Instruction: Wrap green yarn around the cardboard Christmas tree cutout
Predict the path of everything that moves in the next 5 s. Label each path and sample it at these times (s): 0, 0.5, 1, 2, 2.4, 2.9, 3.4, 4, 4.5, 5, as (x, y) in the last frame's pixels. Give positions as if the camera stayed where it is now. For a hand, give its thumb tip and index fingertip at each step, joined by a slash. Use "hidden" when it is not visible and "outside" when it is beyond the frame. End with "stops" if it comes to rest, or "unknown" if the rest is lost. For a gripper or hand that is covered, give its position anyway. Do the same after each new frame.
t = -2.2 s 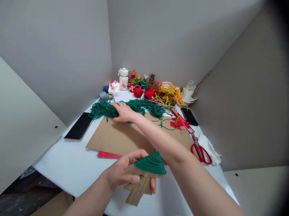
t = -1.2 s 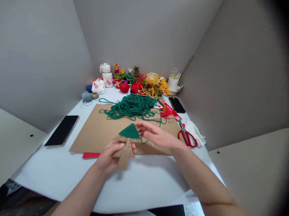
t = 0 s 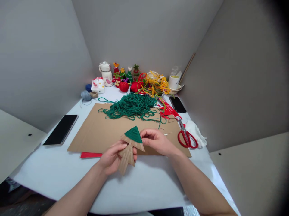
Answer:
cardboard Christmas tree cutout: (130, 146) (136, 168) (135, 161) (106, 133) (96, 130) (97, 129) (100, 129) (102, 130) (103, 130) (110, 132)
white paper scraps: (165, 134) (165, 134) (165, 134) (165, 134) (165, 134) (155, 134) (157, 142) (160, 152) (154, 148) hidden
left hand: (127, 145)/(131, 145) (133, 164)/(140, 166) (136, 159)/(140, 160) (104, 135)/(110, 132) (95, 131)/(100, 130) (95, 130)/(100, 128) (97, 130)/(102, 129) (100, 131)/(105, 129) (101, 131)/(106, 129) (108, 133)/(114, 132)
right hand: (140, 141)/(140, 141) (142, 151)/(138, 154) (141, 142)/(138, 144) (150, 115)/(147, 115) (158, 114)/(158, 110) (146, 146)/(151, 128) (156, 147)/(153, 148) (177, 164)/(180, 149) (142, 159)/(139, 147) (205, 212)/(199, 204)

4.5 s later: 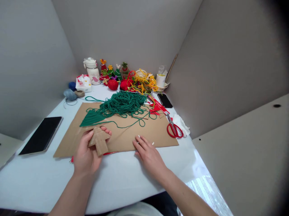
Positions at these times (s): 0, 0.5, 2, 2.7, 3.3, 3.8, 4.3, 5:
cardboard Christmas tree cutout: (96, 129) (103, 131) (119, 137) (130, 156) (132, 161) (125, 137) (119, 133) (122, 135)
left hand: (94, 130)/(100, 128) (102, 132)/(108, 130) (117, 136)/(120, 136) (128, 151)/(132, 152) (134, 159)/(137, 163) (124, 139)/(128, 139) (118, 135)/(120, 134) (121, 136)/(124, 133)
right hand: (137, 153)/(134, 143) (192, 187)/(187, 183) (136, 134)/(137, 135) (135, 143)/(135, 147) (133, 144)/(134, 146) (130, 143)/(128, 142) (136, 135)/(136, 138) (137, 133)/(137, 136)

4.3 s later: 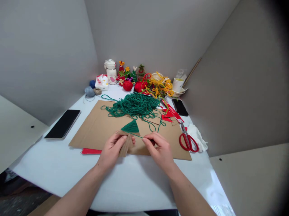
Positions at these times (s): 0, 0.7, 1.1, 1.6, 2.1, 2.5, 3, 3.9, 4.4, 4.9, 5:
cardboard Christmas tree cutout: (129, 134) (131, 137) (131, 139) (129, 139) (133, 145) (137, 156) (139, 172) (135, 144) (132, 138) (125, 135) (124, 135)
left hand: (127, 137)/(129, 135) (130, 138)/(133, 135) (129, 139)/(132, 136) (129, 135)/(132, 143) (132, 139)/(136, 148) (138, 148)/(139, 158) (143, 165)/(140, 174) (135, 148)/(135, 156) (130, 138)/(131, 145) (122, 131)/(124, 137) (122, 131)/(123, 137)
right hand: (146, 140)/(145, 143) (147, 138)/(146, 142) (144, 140)/(144, 142) (144, 141)/(143, 142) (143, 147)/(142, 148) (142, 153)/(142, 157) (143, 153)/(140, 157) (139, 150)/(134, 145) (138, 150)/(131, 142) (147, 144)/(143, 141) (149, 142)/(146, 141)

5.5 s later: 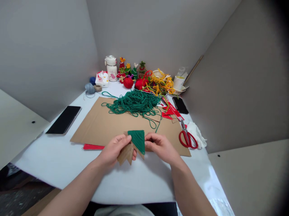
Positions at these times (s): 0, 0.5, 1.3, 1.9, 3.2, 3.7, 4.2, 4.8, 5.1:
cardboard Christmas tree cutout: (133, 144) (140, 169) (132, 132) (129, 131) (86, 119) (118, 128) (119, 128) (122, 129) (124, 130)
left hand: (131, 136)/(133, 146) (144, 162)/(139, 174) (131, 136)/(134, 137) (129, 131)/(129, 138) (80, 117)/(91, 119) (116, 129)/(117, 136) (118, 127)/(121, 133) (120, 126)/(123, 132) (122, 126)/(123, 133)
right hand: (144, 143)/(143, 145) (141, 151)/(143, 152) (135, 141)/(129, 134) (137, 143)/(129, 135) unknown

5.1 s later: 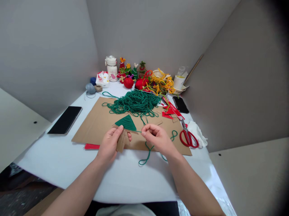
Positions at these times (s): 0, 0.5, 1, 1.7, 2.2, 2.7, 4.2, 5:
cardboard Christmas tree cutout: (125, 130) (132, 143) (139, 164) (139, 168) (140, 166) (133, 133) (128, 133) (141, 158)
left hand: (123, 126)/(124, 133) (132, 136)/(133, 145) (143, 159)/(138, 170) (143, 165)/(141, 170) (143, 161)/(139, 166) (130, 137)/(133, 136) (127, 130)/(128, 132) (142, 154)/(141, 159)
right hand: (142, 132)/(143, 134) (140, 143)/(141, 145) (145, 150)/(141, 154) (139, 151)/(140, 154) (136, 143)/(136, 142) (134, 143)/(129, 139) (147, 139)/(145, 141) (139, 143)/(141, 146)

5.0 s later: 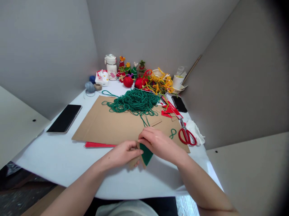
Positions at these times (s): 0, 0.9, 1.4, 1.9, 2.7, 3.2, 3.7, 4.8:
cardboard Christmas tree cutout: (141, 155) (131, 131) (130, 130) (130, 131) (143, 167) (143, 162) (140, 156) (133, 134)
left hand: (143, 151)/(141, 156) (129, 127)/(130, 134) (126, 125)/(129, 132) (126, 125)/(128, 131) (145, 157)/(141, 164) (143, 154)/(139, 160) (141, 146)/(143, 153) (132, 129)/(131, 137)
right hand: (140, 140)/(141, 143) (139, 140)/(135, 139) (146, 137)/(144, 137) (147, 137)/(145, 139) (141, 143)/(142, 146) (140, 140)/(140, 143) (141, 141)/(141, 143) (142, 144)/(139, 143)

